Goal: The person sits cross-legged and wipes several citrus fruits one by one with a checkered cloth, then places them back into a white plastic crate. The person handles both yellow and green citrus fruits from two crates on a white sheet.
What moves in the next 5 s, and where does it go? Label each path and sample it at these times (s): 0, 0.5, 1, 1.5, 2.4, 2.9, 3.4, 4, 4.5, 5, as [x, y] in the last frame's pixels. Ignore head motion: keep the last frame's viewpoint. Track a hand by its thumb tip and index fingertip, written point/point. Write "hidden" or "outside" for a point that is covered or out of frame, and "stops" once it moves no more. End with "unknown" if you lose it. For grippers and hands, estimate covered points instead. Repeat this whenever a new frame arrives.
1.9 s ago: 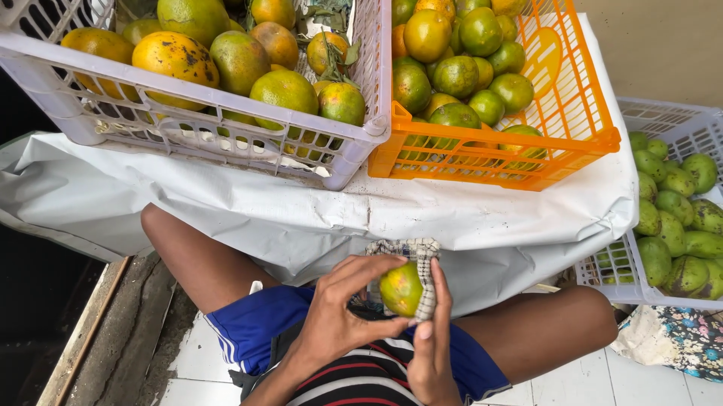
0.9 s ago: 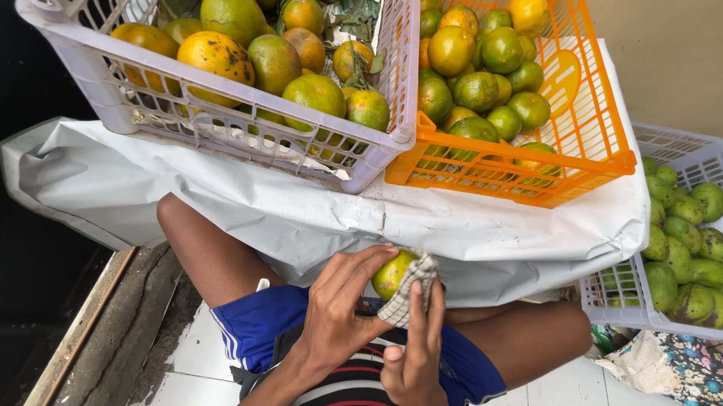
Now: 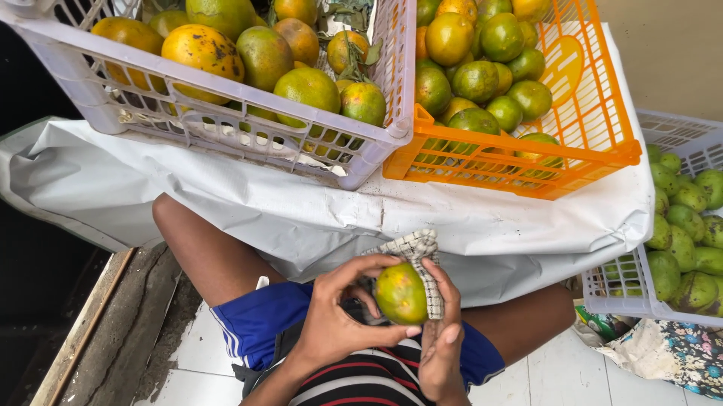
green-yellow citrus fruit: [401, 293] [416, 306] [412, 310] [399, 281] [392, 266] [416, 302] [414, 337] [412, 327] [405, 301] [398, 275]
checkered cloth: [420, 264] [429, 272] [422, 281] [416, 277] [413, 267] [415, 259] [408, 291] [409, 286] [405, 307] [400, 301]
left hand: [415, 329]/[400, 262] [425, 348]/[408, 276] [417, 349]/[408, 273] [408, 323]/[402, 254] [406, 302]/[388, 238] [411, 338]/[412, 268] [407, 360]/[414, 314] [417, 343]/[407, 295] [410, 335]/[406, 275] [401, 315]/[399, 257]
right hand: [457, 329]/[431, 268] [453, 339]/[445, 282] [441, 360]/[436, 287] [429, 357]/[432, 282] [413, 328]/[427, 267] [453, 325]/[436, 266] [440, 361]/[414, 288] [424, 364]/[405, 283] [433, 385]/[413, 303] [408, 336]/[410, 301]

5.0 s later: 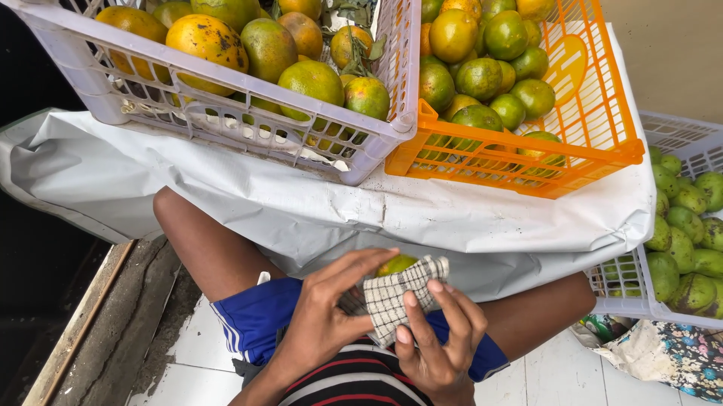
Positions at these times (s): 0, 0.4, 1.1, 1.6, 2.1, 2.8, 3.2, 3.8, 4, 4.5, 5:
green-yellow citrus fruit: [396, 270] [399, 279] [402, 282] [408, 297] [399, 284] [420, 332] [401, 275] [389, 272] [417, 306] [411, 300] [407, 298]
checkered cloth: [398, 297] [409, 320] [410, 307] [417, 313] [416, 295] [432, 298] [420, 270] [407, 265] [411, 266] [408, 257] [414, 258]
left hand: [399, 310]/[398, 252] [405, 320]/[391, 246] [407, 300]/[401, 259] [400, 309]/[419, 283] [402, 322]/[397, 253] [403, 362]/[416, 288] [412, 311]/[398, 237] [404, 306]/[393, 235] [419, 334]/[418, 270] [417, 326]/[404, 287] [413, 323]/[407, 275]
right hand: [406, 331]/[408, 296] [433, 306]/[444, 258] [421, 305]/[430, 257] [452, 283]/[433, 243] [414, 346]/[425, 287] [469, 327]/[461, 284] [420, 351]/[443, 283] [418, 361]/[419, 277] [452, 325]/[422, 268] [432, 325]/[416, 262] [420, 327]/[413, 266]

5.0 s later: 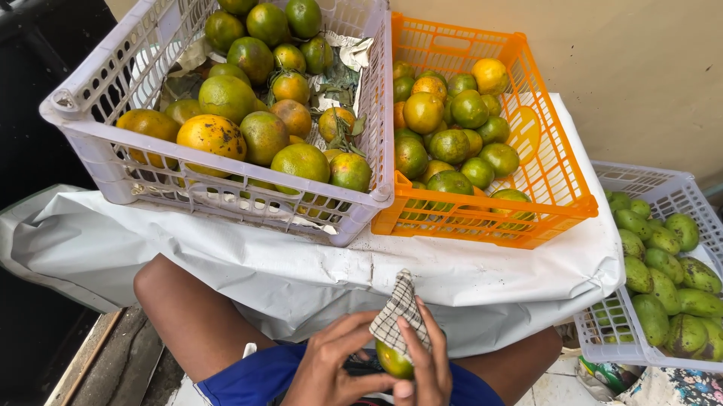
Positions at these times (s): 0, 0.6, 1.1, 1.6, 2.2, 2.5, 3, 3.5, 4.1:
green-yellow citrus fruit: [396, 356] [401, 358] [391, 356] [371, 321] [384, 359] [379, 328] [390, 344] [393, 367] [381, 345]
checkered cloth: [400, 316] [406, 318] [396, 316] [391, 327] [393, 326] [396, 362] [397, 309] [412, 337] [401, 338]
left hand: [403, 382]/[395, 333] [408, 386]/[401, 323] [398, 382]/[395, 321] [382, 355]/[371, 302] [392, 387]/[385, 327] [388, 366]/[367, 300] [394, 387]/[382, 313] [400, 394]/[394, 337] [393, 376]/[388, 319]
right hand: [408, 386]/[400, 323] [421, 379]/[405, 320] [400, 382]/[391, 321] [371, 398]/[382, 336] [396, 391]/[390, 329] [416, 392]/[419, 325] [432, 382]/[425, 316] [414, 405]/[402, 336] outside/[395, 345]

